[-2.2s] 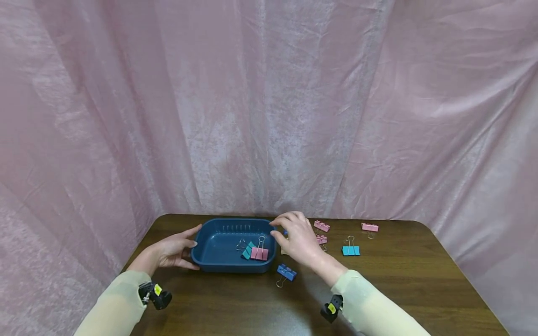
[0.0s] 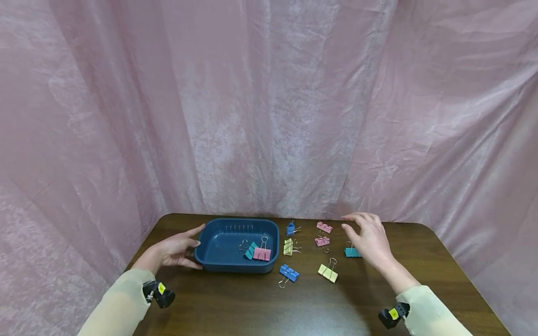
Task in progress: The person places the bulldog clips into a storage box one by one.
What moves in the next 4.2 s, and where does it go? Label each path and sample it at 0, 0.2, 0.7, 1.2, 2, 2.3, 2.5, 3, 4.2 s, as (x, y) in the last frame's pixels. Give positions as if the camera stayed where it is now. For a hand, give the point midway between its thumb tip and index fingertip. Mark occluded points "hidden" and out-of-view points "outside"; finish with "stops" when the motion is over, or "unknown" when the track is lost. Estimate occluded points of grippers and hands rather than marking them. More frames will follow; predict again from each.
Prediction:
right hand: (339, 222) (345, 220) (354, 218) (357, 220) (354, 234) (355, 234) (354, 236) (353, 238) (351, 240)

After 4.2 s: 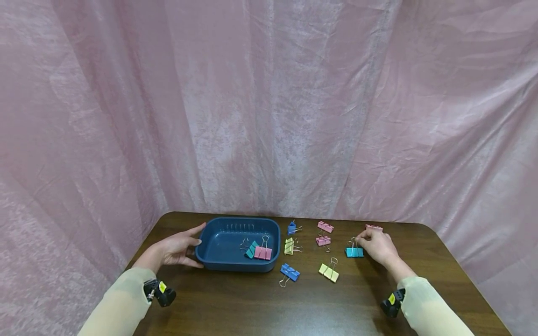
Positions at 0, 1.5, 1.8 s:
teal bulldog clip: (355, 252) (321, 225) (304, 223)
right hand: (353, 239) (320, 215) (303, 212)

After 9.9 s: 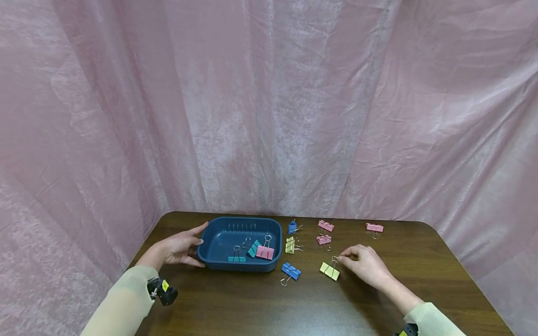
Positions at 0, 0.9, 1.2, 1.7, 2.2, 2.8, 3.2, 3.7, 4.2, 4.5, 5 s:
yellow bulldog clip: (330, 271) (330, 271) (330, 271) (330, 271) (330, 271) (330, 271) (329, 270) (329, 270) (331, 261) (333, 256) (336, 248)
right hand: (336, 257) (335, 260) (335, 260) (334, 260) (333, 260) (333, 260) (333, 261) (333, 259) (335, 251) (337, 246) (340, 238)

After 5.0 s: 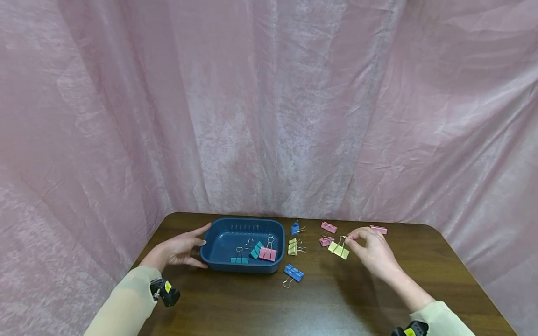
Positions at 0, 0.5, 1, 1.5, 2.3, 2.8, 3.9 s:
yellow bulldog clip: (339, 250) (334, 239) (325, 229) (313, 226) (296, 223) (289, 223) (272, 226)
right hand: (343, 240) (339, 230) (328, 220) (315, 218) (298, 215) (290, 215) (272, 217)

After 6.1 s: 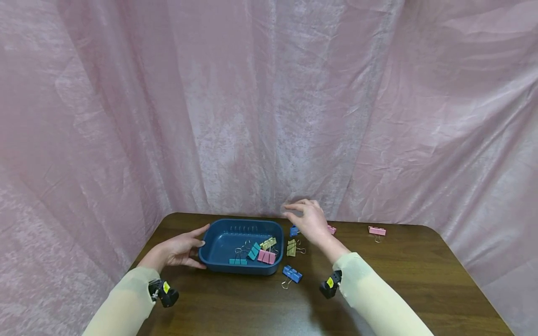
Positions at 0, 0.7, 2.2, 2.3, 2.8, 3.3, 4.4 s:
right hand: (282, 210) (292, 210) (321, 217) (320, 219) (315, 227) (312, 232) (302, 250)

